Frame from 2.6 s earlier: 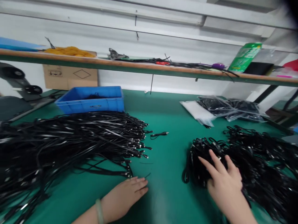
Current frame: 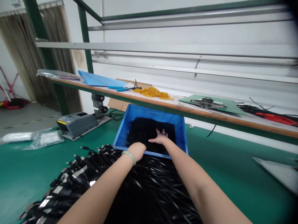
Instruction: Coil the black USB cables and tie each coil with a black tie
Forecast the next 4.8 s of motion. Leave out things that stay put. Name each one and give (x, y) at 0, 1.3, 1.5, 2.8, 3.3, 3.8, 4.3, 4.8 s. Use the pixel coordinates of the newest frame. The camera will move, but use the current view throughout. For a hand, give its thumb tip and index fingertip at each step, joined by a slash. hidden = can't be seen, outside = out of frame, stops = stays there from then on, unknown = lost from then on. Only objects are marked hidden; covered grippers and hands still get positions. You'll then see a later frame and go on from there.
blue plastic bin: (151, 131) (149, 135) (150, 135) (159, 140) stops
bunch of black ties: hidden (166, 128) (173, 132) hidden hidden hidden hidden hidden
left hand: (147, 155)/(147, 151) (148, 145)/(148, 139) (149, 142)/(149, 137) outside unknown
right hand: (154, 139)/(158, 131) (167, 127)/(168, 124) (178, 134)/(175, 129) unknown

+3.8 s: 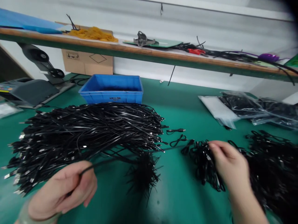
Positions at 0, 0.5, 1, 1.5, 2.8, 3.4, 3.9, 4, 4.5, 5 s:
black USB cable: (140, 157) (138, 192) (149, 194) (137, 191) (153, 184) (145, 199) (151, 184) (151, 181) (150, 189) (185, 157)
right hand: (206, 149)/(204, 148) (151, 183)/(146, 184) (157, 191)/(152, 181) (159, 172)/(157, 172) (151, 188)/(145, 184) (150, 184)/(147, 189) (155, 183)/(150, 185) (154, 182)/(150, 185) (146, 188)/(149, 182) (183, 149)/(175, 144)

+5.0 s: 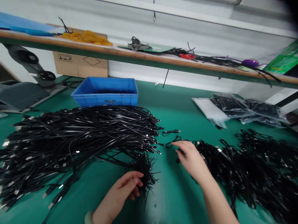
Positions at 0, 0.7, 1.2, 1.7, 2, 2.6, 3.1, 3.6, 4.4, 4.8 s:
black USB cable: (179, 157) (179, 152) (179, 148) stops
black USB cable: hidden (129, 164) hidden (129, 164) (138, 187) (142, 183) (136, 196) (121, 184) (124, 182) (135, 183)
left hand: (139, 177)/(143, 177) (117, 164)/(117, 169) outside (117, 168)/(123, 164) (135, 196)/(139, 201) (134, 172)/(133, 182) (140, 183)/(142, 194) (128, 173)/(127, 183) (129, 172)/(130, 183) (137, 174)/(136, 186)
right hand: (177, 149)/(170, 144) (166, 156)/(162, 162) unknown

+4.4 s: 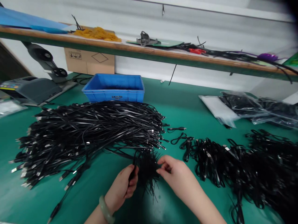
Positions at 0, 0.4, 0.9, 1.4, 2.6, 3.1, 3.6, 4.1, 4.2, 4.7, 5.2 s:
black USB cable: (134, 168) (144, 169) (148, 170) (146, 179) (176, 156) stops
black USB cable: hidden hidden hidden hidden hidden (151, 151) (158, 143) (145, 180) (142, 179) (151, 180) (135, 165)
left hand: (136, 163)/(136, 173) (144, 165)/(142, 176) (143, 166)/(142, 179) (139, 166)/(143, 180) (144, 167)/(147, 166) (143, 153)/(150, 147) (135, 156)/(137, 167) (148, 188)/(145, 195) (147, 188)/(142, 192) (151, 178)/(155, 188) (139, 164)/(139, 172)
right hand: (160, 170)/(157, 166) (143, 174)/(143, 168) (146, 171)/(143, 173) (150, 168)/(146, 173) (165, 138)/(160, 134) (159, 155)/(156, 158) unknown

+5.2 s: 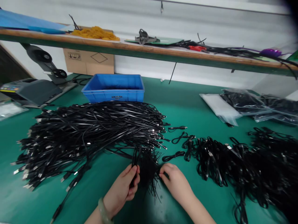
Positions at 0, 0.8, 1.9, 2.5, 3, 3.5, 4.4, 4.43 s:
black USB cable: (135, 166) (154, 177) (145, 183) (162, 167) (189, 149) hidden hidden hidden
black USB cable: hidden hidden hidden hidden (140, 155) (167, 149) (149, 182) (149, 183)
left hand: (139, 165)/(139, 173) (148, 171)/(143, 184) (142, 180)/(152, 172) (154, 173)/(155, 177) (136, 159)/(138, 164) (116, 161)/(113, 169) (144, 172)/(141, 184) (145, 170)/(141, 182)
right hand: (163, 174)/(160, 177) (146, 186)/(141, 173) (147, 182)/(151, 184) (161, 173)/(162, 162) (152, 164)/(144, 157) unknown

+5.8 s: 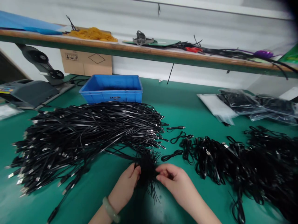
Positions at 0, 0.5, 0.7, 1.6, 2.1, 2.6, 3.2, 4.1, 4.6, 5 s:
black USB cable: (137, 168) (153, 174) (155, 175) (151, 180) (149, 173) (181, 155) hidden hidden hidden hidden
black USB cable: hidden hidden hidden hidden hidden (121, 152) (140, 158) (147, 179) (150, 188) (157, 185)
right hand: (157, 178)/(155, 171) (145, 179)/(146, 175) (149, 184)/(143, 171) (152, 168)/(153, 173) (152, 172)/(152, 175) (187, 154)/(179, 150) (145, 159)/(138, 155) (157, 189)/(152, 193) (157, 179)/(150, 186) (165, 178)/(160, 172)

